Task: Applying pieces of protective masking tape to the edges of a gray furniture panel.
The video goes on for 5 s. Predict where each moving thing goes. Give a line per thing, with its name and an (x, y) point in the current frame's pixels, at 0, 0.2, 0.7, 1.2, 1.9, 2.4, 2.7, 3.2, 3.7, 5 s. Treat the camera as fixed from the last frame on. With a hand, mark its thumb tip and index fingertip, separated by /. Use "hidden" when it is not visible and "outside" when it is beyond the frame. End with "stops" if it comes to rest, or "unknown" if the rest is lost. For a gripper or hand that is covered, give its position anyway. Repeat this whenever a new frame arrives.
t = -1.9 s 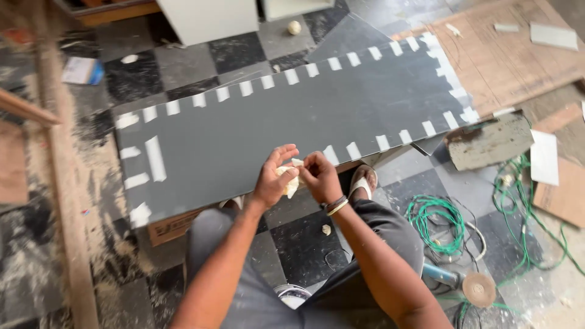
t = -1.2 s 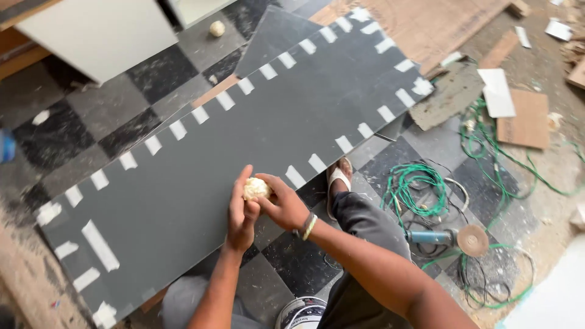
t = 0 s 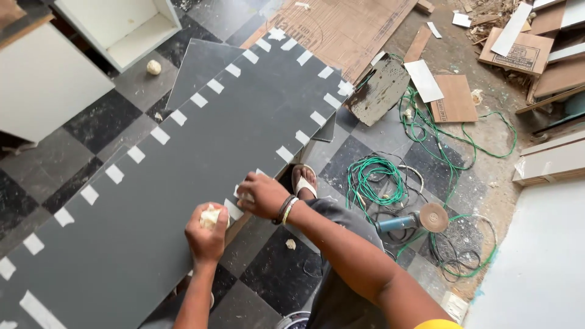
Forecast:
crumpled ball of masking tape: (211, 218) (214, 223) (214, 220) (225, 213) (220, 211) (220, 211) (221, 211) (219, 212) (223, 212) (223, 217)
short masking tape strip: (239, 191) (239, 191) (239, 191) (239, 191) (239, 191) (229, 194) (224, 194) (250, 207) hidden (261, 223)
left hand: (223, 209)/(218, 208) (227, 217)/(224, 213) (230, 218)/(221, 212) (240, 213)/(233, 204) (235, 208)/(231, 204) (235, 207)/(231, 205) (234, 206)/(231, 203) (234, 207)/(230, 205) (238, 207)/(233, 206) (230, 210)/(233, 207)
right hand: (239, 202)/(241, 195) (245, 213)/(250, 209) (242, 199)/(246, 197) (261, 185)/(256, 180) (261, 184)/(259, 181) (261, 186)/(261, 183) (257, 184)/(260, 181) (296, 211)/(296, 209) (283, 221)/(282, 205) (282, 224)/(286, 222)

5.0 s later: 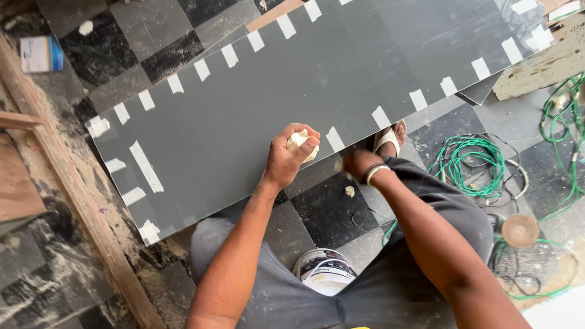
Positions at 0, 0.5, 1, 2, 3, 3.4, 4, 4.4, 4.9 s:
crumpled ball of masking tape: (303, 144) (318, 159) (283, 131) (286, 127) (286, 126) (287, 127) (299, 142) (300, 144) (286, 128)
short masking tape strip: (339, 165) (327, 126) (296, 111) hidden hidden hidden hidden hidden hidden
short masking tape strip: (335, 140) (335, 140) (335, 140) (336, 139) (349, 158) (334, 160) (311, 164) (322, 149) (311, 123)
left hand: (315, 141)/(315, 137) (324, 154)/(326, 120) (278, 123)/(282, 109) (300, 130)/(293, 112) (300, 127)/(292, 111) (299, 128)/(292, 111) (307, 150)/(313, 120) (308, 157)/(318, 132) (298, 132)/(296, 118)
right hand: (344, 167)/(348, 166) (335, 131)/(341, 127) (341, 131)/(338, 116) (347, 133)/(344, 129) (361, 160)/(365, 162) (342, 170)/(340, 146) (317, 185)/(313, 182) (323, 138)/(320, 144) (378, 97)/(379, 88)

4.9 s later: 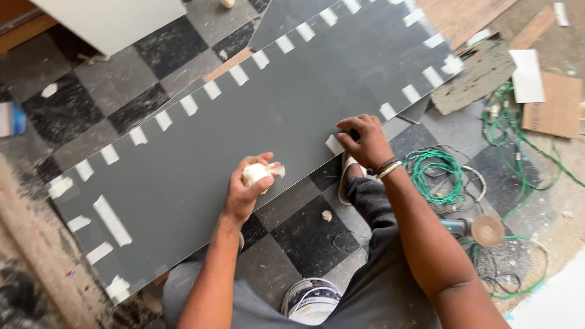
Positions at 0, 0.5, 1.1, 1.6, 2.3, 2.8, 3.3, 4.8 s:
short masking tape strip: (335, 144) (335, 144) (332, 148) (335, 146) (340, 152) (346, 161) hidden (281, 181)
left hand: (270, 179)/(267, 164) (278, 177)/(273, 164) (277, 177)/(273, 163) (278, 176)/(274, 163) (280, 177)/(274, 163) (282, 176)/(276, 163) (282, 177)/(276, 162) (276, 177)/(274, 162)
right hand: (341, 136)/(340, 127) (337, 140)/(337, 136) (335, 140)/(337, 136) (336, 137)/(337, 133) (342, 149)/(346, 150) (351, 165)/(351, 163) (326, 172)/(340, 162) (361, 118)/(360, 109)

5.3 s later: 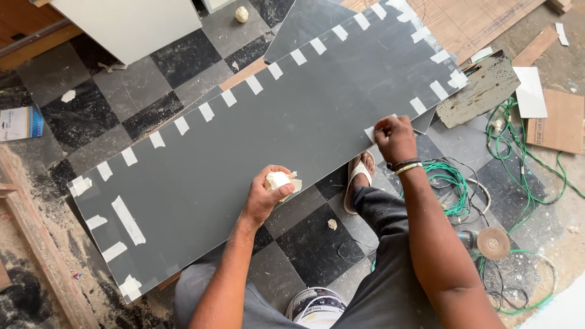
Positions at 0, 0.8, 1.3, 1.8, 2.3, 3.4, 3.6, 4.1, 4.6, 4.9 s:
gray furniture panel: (274, 144) (274, 144) (274, 144) (274, 144) (274, 144) (274, 144) (274, 144) (271, 153) (270, 146) (258, 156)
crumpled ball of masking tape: (280, 183) (281, 183) (283, 183) (284, 184) (283, 185) (295, 204) (284, 196) (305, 224) (267, 218) (247, 219)
short masking tape strip: (370, 133) (367, 133) (367, 132) (379, 153) hidden (313, 204) hidden hidden hidden hidden
left hand: (291, 188)/(289, 174) (293, 187)/(289, 174) (296, 189)/(291, 176) (300, 190)/(293, 178) (299, 191)/(292, 177) (306, 215)/(310, 195) (297, 204)/(296, 189) (313, 222)/(319, 206) (260, 206)/(267, 204) (234, 205)/(244, 205)
right hand: (378, 131)/(378, 127) (371, 130)/(374, 127) (371, 127)/(376, 127) (388, 151)/(388, 158) (370, 154)/(377, 153) (329, 196)/(321, 200) (369, 138)/(365, 140) (400, 113)/(398, 120) (348, 128)/(344, 134) (338, 138)/(333, 147)

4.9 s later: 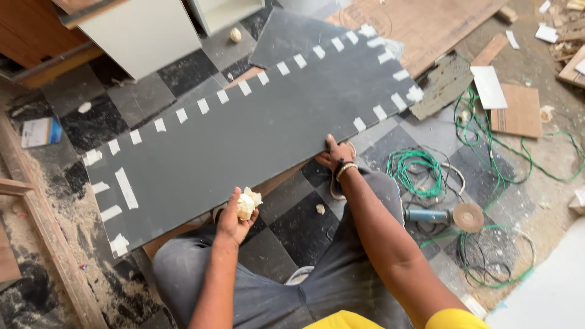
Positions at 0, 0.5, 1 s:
crumpled ball of masking tape: (247, 204) (266, 209) (265, 189)
left hand: (235, 189)/(244, 192) (252, 196)/(267, 192) (279, 186)/(267, 178)
right hand: (330, 133)/(327, 143) (346, 148)/(345, 153) (377, 131)/(377, 128)

